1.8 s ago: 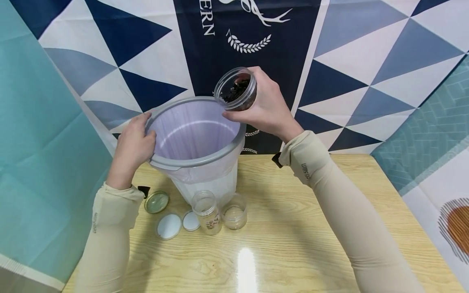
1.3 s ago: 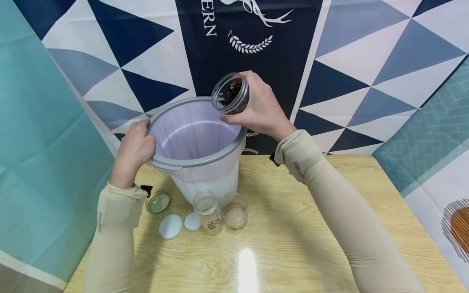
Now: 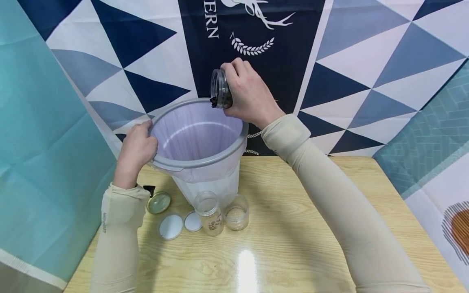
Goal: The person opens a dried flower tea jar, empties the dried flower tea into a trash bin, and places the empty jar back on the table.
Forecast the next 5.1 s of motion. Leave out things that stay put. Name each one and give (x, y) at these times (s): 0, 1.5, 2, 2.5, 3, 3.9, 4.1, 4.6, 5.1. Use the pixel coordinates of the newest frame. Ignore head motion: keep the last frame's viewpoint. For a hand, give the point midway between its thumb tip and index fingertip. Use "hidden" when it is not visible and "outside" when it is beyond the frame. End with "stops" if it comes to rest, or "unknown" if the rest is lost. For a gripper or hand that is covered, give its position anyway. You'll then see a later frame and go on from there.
right hand: (231, 87) (230, 79) (228, 70) (229, 70) (227, 72) (227, 71) (228, 73) (223, 79) (218, 79)

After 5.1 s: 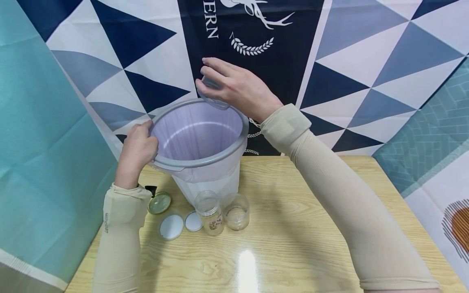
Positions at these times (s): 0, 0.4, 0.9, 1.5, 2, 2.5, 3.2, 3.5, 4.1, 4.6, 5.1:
clear plastic flower tea jar: (215, 91) (217, 92) (220, 94) (237, 94) (259, 104) (275, 127) (278, 153) (275, 161) (267, 173) (264, 181) (263, 185)
left hand: (157, 128) (158, 128) (161, 117) (193, 119) (244, 141) (271, 158) (282, 178) (279, 182) (270, 188) (272, 196) (270, 201)
right hand: (217, 78) (221, 81) (225, 81) (240, 90) (260, 103) (277, 127) (283, 152) (280, 160) (272, 173) (269, 180) (268, 185)

